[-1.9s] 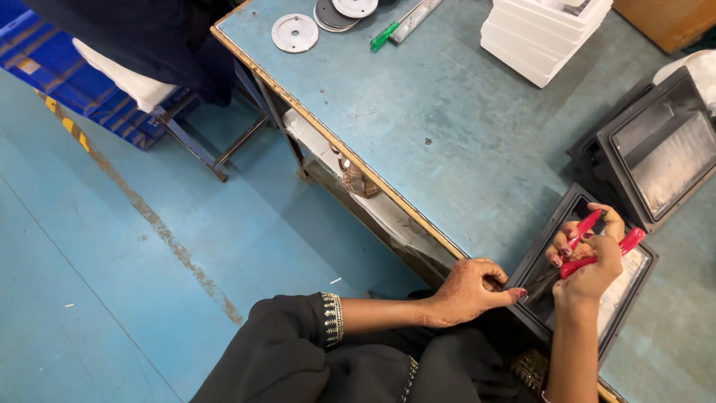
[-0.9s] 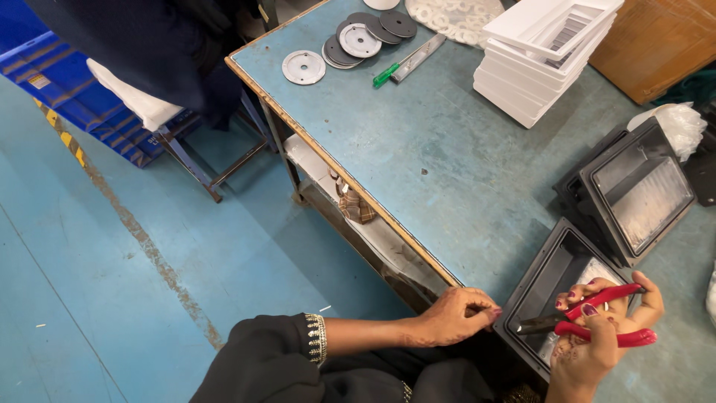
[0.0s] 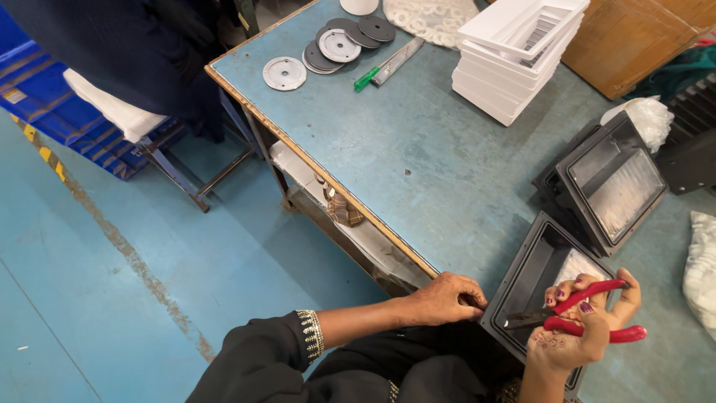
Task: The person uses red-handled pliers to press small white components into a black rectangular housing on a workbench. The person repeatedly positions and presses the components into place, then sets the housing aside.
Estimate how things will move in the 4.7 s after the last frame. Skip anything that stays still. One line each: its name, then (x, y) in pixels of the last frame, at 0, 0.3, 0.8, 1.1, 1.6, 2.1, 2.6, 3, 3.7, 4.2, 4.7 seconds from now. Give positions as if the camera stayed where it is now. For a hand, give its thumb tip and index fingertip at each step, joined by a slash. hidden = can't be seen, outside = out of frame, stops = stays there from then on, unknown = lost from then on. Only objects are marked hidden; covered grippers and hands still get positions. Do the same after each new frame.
red-handled pliers: (554, 317) (555, 319) (562, 317) (565, 315) (582, 338) (577, 331) (574, 310) (565, 304) (567, 325) stops
left hand: (478, 313)/(482, 307) (484, 318)/(486, 308) (504, 321)/(492, 309) stops
right hand: (583, 312)/(623, 276) (589, 316)/(627, 281) (589, 312)/(634, 280) (591, 307)/(639, 278) (597, 342)/(661, 312) (585, 326)/(632, 309) (609, 288)/(632, 269) (601, 277)/(615, 258) (567, 322)/(622, 309) (578, 316)/(631, 296) (578, 324)/(632, 299)

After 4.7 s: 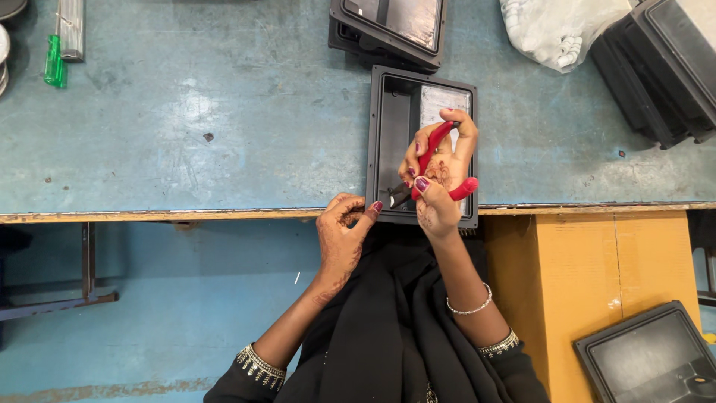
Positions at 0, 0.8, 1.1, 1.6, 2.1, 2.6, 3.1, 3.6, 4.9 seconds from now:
red-handled pliers: (417, 185) (423, 182) (426, 180) (420, 178) (418, 182) (409, 157) (420, 167) (423, 186) (466, 182)
left hand: (377, 206)/(368, 209) (378, 207)/(371, 208) (378, 206)/(370, 208) (379, 207)/(370, 208) (379, 207)/(371, 208) (380, 208)/(373, 210) (381, 209)/(373, 211) (382, 209)/(372, 211) (364, 199)/(359, 184)
right hand: (420, 181)/(446, 114) (435, 173)/(464, 115) (442, 168)/(475, 109) (433, 187)/(468, 87) (423, 171)/(443, 110) (413, 115)/(408, 85) (423, 139)/(437, 91) (417, 173)/(433, 145) (491, 144)/(489, 125)

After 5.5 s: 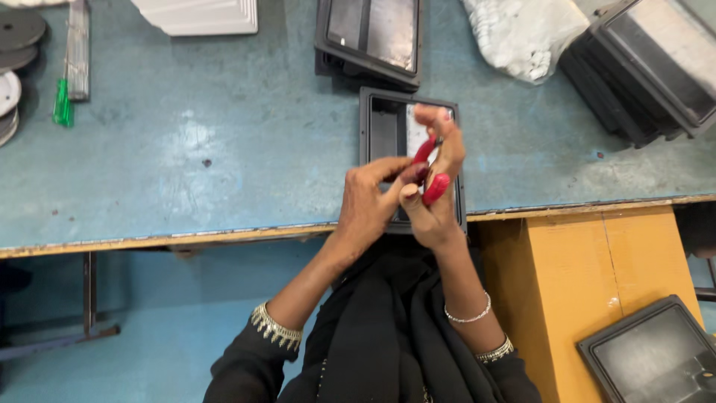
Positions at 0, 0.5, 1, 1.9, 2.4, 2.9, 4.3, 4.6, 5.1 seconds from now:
red-handled pliers: (423, 179) (416, 184) (413, 191) (408, 192) (407, 196) (407, 195) (391, 161) (409, 179) (410, 187)
left hand: (418, 170)/(415, 158) (423, 156)/(423, 159) (414, 162)/(414, 158) (414, 167)/(417, 161) (364, 200)/(354, 199) (375, 213)/(360, 213) (373, 211)/(366, 216) stops
right hand: (405, 191)/(444, 120) (417, 186)/(457, 115) (414, 191)/(427, 127) (414, 192)/(440, 126) (406, 197)/(442, 141) (400, 197)/(435, 148) (384, 121)/(389, 91) (393, 169)/(426, 122) (412, 165)/(440, 129)

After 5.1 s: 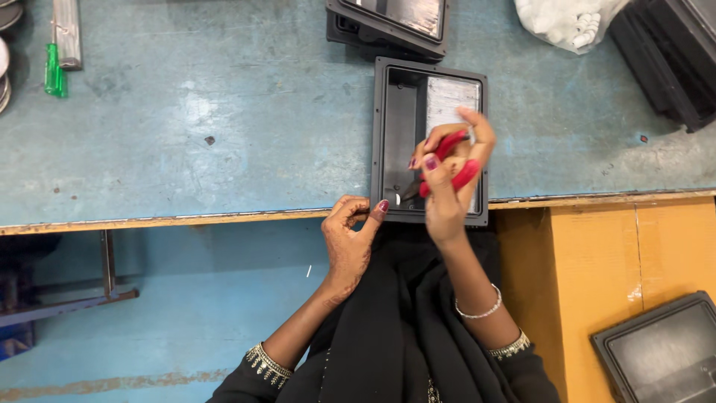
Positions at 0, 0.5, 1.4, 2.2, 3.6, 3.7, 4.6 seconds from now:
red-handled pliers: (425, 181) (435, 165) (426, 169) (428, 188) (414, 158) (419, 169) (421, 160)
right hand: (429, 158)/(462, 117) (470, 120)/(495, 72) (463, 136)/(465, 98) (448, 191)/(468, 128) (417, 104)/(415, 71) (423, 132)/(431, 81) (435, 120)/(436, 77)

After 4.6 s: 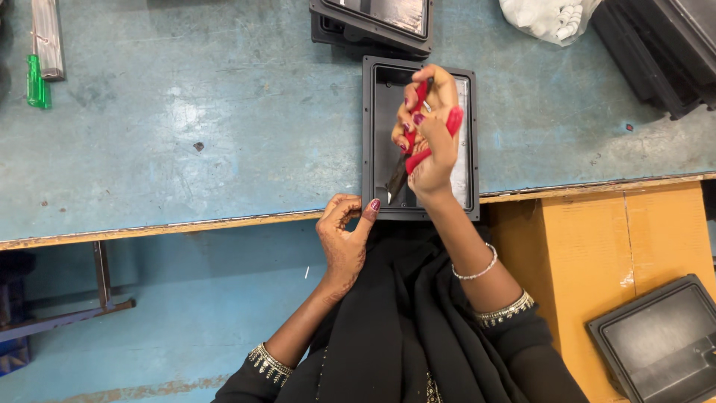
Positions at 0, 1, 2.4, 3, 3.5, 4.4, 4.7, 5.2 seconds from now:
red-handled pliers: (409, 158) (412, 178) (389, 151) (540, 128) (547, 139) (541, 125) (542, 166) (551, 170)
left hand: (375, 204)/(366, 207) (376, 205)/(367, 208) (369, 207)/(359, 211) (380, 208)/(362, 213) (368, 226)/(365, 211) (371, 221)/(363, 202) (369, 222)/(361, 209) (361, 225)/(359, 213)
right hand: (420, 117)/(420, 75) (417, 157)/(435, 95) (382, 101)/(386, 81) (559, 98)/(543, 109) (559, 103)/(548, 110) (577, 79)/(585, 75) (571, 146)/(567, 144) (591, 170)/(598, 154)

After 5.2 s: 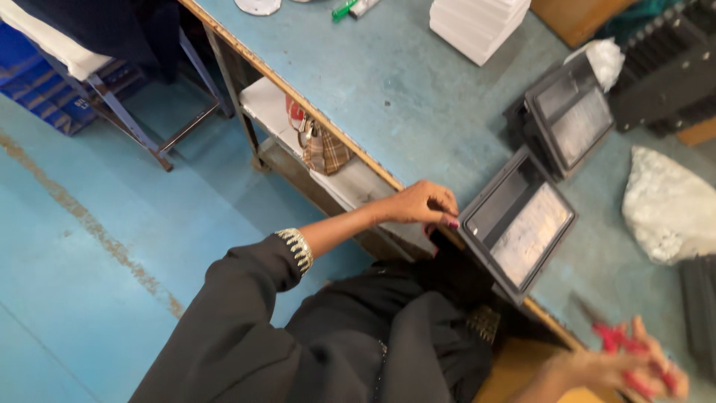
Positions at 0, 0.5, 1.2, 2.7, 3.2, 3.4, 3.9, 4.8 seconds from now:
red-handled pliers: (610, 339) (609, 300) (602, 291) (621, 282) (623, 288) (625, 286) stops
left hand: (453, 225)/(453, 222) (450, 234)/(450, 229) (461, 232)/(459, 232) (452, 240)/(455, 228) (441, 244)/(444, 226) (439, 243)/(440, 227) (439, 241)/(437, 225) (439, 240)/(436, 231)
right hand: (650, 360)/(661, 359) (626, 313)/(645, 326) (601, 312)/(605, 317) (610, 302)/(616, 310) (608, 310)/(607, 316) (611, 308)/(611, 314) stops

